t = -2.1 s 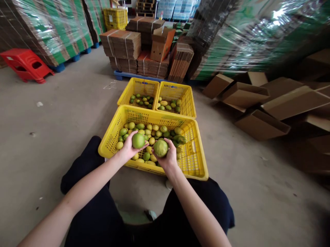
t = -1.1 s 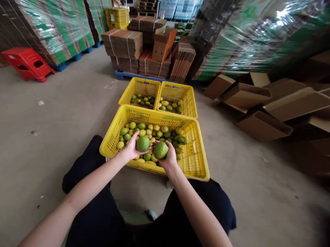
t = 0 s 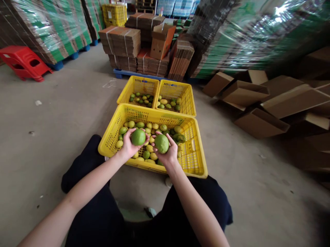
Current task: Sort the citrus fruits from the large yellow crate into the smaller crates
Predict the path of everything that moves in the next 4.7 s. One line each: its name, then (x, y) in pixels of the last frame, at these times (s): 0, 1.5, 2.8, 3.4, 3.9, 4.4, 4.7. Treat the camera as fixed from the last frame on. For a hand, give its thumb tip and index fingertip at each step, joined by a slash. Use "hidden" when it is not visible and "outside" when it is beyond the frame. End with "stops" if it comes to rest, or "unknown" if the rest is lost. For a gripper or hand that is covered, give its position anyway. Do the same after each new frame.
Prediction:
smooth green citrus fruit: (138, 137) (142, 132) (146, 125) (142, 129) (137, 130) (132, 130) (131, 131)
green citrus fruit with a pale patch: (162, 143) (158, 136) (163, 129) (163, 135) (163, 141) (150, 127) (140, 96)
left hand: (136, 129)/(142, 129) (138, 126)/(141, 121) (146, 127)/(140, 116) (139, 124)/(144, 121) (134, 126)/(141, 125) (128, 126)/(135, 123) (128, 126)/(134, 123)
right hand: (165, 134)/(158, 132) (165, 129)/(163, 124) (159, 135)/(172, 122) (166, 135)/(166, 130) (165, 133)/(159, 131) (154, 122)/(150, 121) (150, 104)/(147, 104)

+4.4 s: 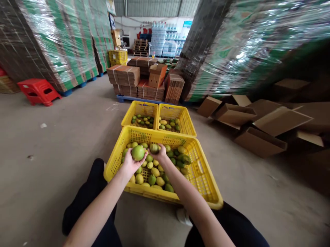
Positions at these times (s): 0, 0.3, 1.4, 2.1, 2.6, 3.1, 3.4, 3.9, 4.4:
smooth green citrus fruit: (138, 152) (137, 153) (185, 118) hidden hidden hidden hidden hidden hidden
green citrus fruit with a pale patch: (154, 148) (144, 119) hidden hidden hidden hidden hidden hidden hidden
yellow lemon: hidden hidden hidden (134, 164) (133, 164) (132, 163) (142, 150) (153, 149) (154, 157)
large bumpy green citrus fruit: (185, 159) (185, 159) (185, 159) (185, 159) (185, 159) (174, 166) (167, 156) (179, 160) (178, 162)
left hand: (135, 148)/(141, 145) (134, 148)/(139, 145) (171, 128)/(174, 130) (140, 167)/(142, 167) (135, 161)/(136, 159) (136, 159)/(135, 158) (143, 153)/(141, 145) (158, 161)/(154, 142) (152, 155)/(158, 150)
right hand: (158, 143)/(154, 142) (153, 127)/(150, 126) (169, 187)/(167, 182) (182, 167)/(182, 160) (185, 162)/(183, 159) (174, 176)/(173, 167) (162, 162)/(165, 155) (179, 151)/(173, 152) (177, 167)/(174, 165)

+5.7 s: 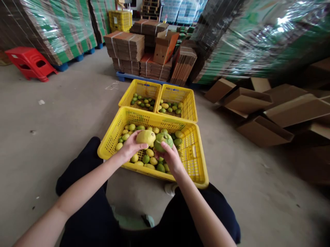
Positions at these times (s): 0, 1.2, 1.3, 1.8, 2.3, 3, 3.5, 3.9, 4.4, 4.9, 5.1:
yellow lemon: (146, 138) (146, 142) (145, 143) (143, 144) (138, 142) (136, 143) (137, 150) (137, 147) (136, 143) (133, 138) (135, 140)
large bumpy green citrus fruit: (163, 143) (166, 148) (165, 147) (157, 155) (163, 150) (160, 150) (160, 149) (157, 147) (158, 148) (159, 146) (161, 149)
left hand: (149, 144)/(145, 132) (151, 152)/(146, 134) (149, 144)/(145, 134) (143, 133)/(147, 138) (139, 132)/(142, 136) (137, 131)/(140, 134) (140, 136)/(145, 145) (138, 133)/(141, 137) (134, 133)/(139, 135) (130, 129)/(137, 129) (132, 131)/(140, 131)
right hand: (159, 141)/(160, 141) (157, 151)/(167, 138) (162, 145)/(166, 139) (157, 141)/(154, 146) (166, 139)/(161, 142) (163, 138)/(158, 139) (164, 138)/(158, 139) (155, 145)/(157, 138) (160, 141)/(160, 140) (164, 141)/(159, 140) (164, 143)/(158, 142)

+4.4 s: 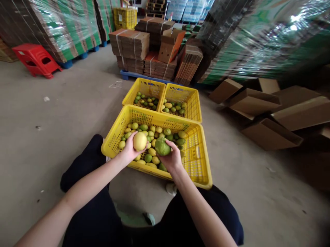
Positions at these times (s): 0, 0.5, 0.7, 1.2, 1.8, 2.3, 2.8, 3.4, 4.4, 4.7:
yellow lemon: (140, 141) (138, 137) (139, 139) (138, 139) (140, 138) (143, 135) (144, 135) (145, 133) (149, 135) (149, 136)
large bumpy green citrus fruit: (162, 147) (164, 146) (165, 149) (170, 146) (165, 147) (162, 141) (161, 140) (164, 138) stops
left hand: (138, 132)/(144, 133) (135, 127)/(141, 127) (136, 129)/(144, 129) (137, 128)/(141, 129) (137, 133)/(145, 132) (139, 129)/(147, 131) (140, 129)/(148, 131) (147, 131)/(145, 126) (148, 141)/(151, 132) (148, 142)/(151, 132)
right hand: (164, 140)/(165, 140) (169, 141)/(164, 139) (169, 142)/(163, 141) (176, 137)/(170, 138) (169, 139)/(161, 137) (170, 143)/(164, 133) (169, 139)/(162, 132) (169, 138)/(167, 135) (159, 147)/(168, 136) (160, 147)/(171, 133)

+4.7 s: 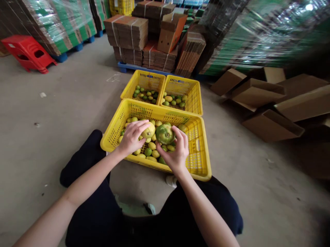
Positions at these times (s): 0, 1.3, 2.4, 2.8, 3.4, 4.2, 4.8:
yellow lemon: (148, 130) (149, 131) (152, 136) (152, 137) (152, 138) (152, 138) (151, 134)
large bumpy green citrus fruit: (165, 134) (165, 135) (165, 140) stops
left hand: (147, 137)/(150, 127) (147, 135)/(153, 125) (149, 139)/(156, 130) (146, 140)/(158, 132) (146, 141)/(157, 132) (146, 140)/(158, 132) (153, 142)/(151, 126)
right hand: (159, 142)/(170, 127) (159, 142)/(169, 128) (170, 136)/(166, 131) (171, 142)/(167, 132) (169, 144)/(167, 132) (173, 146)/(168, 132) (166, 137)/(168, 132)

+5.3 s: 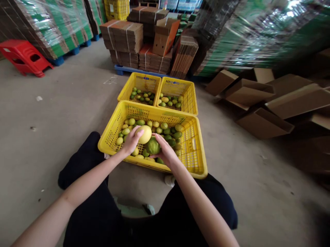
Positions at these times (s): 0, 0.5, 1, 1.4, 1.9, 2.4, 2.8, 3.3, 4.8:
yellow lemon: (144, 134) (150, 137) (156, 142) (163, 142) (164, 140) (164, 140) (163, 139) (161, 141) (162, 134)
large bumpy green citrus fruit: (156, 144) (150, 149) (143, 147) (149, 143) (145, 133) (148, 138) (146, 135) (145, 134) (144, 132)
left hand: (144, 130)/(145, 130) (149, 134)/(150, 130) (144, 135)/(150, 127) (154, 157)/(153, 135) (146, 138)/(145, 123) (145, 140)/(149, 132) (149, 143)/(148, 125) (148, 129)/(148, 131) (145, 132)/(143, 125)

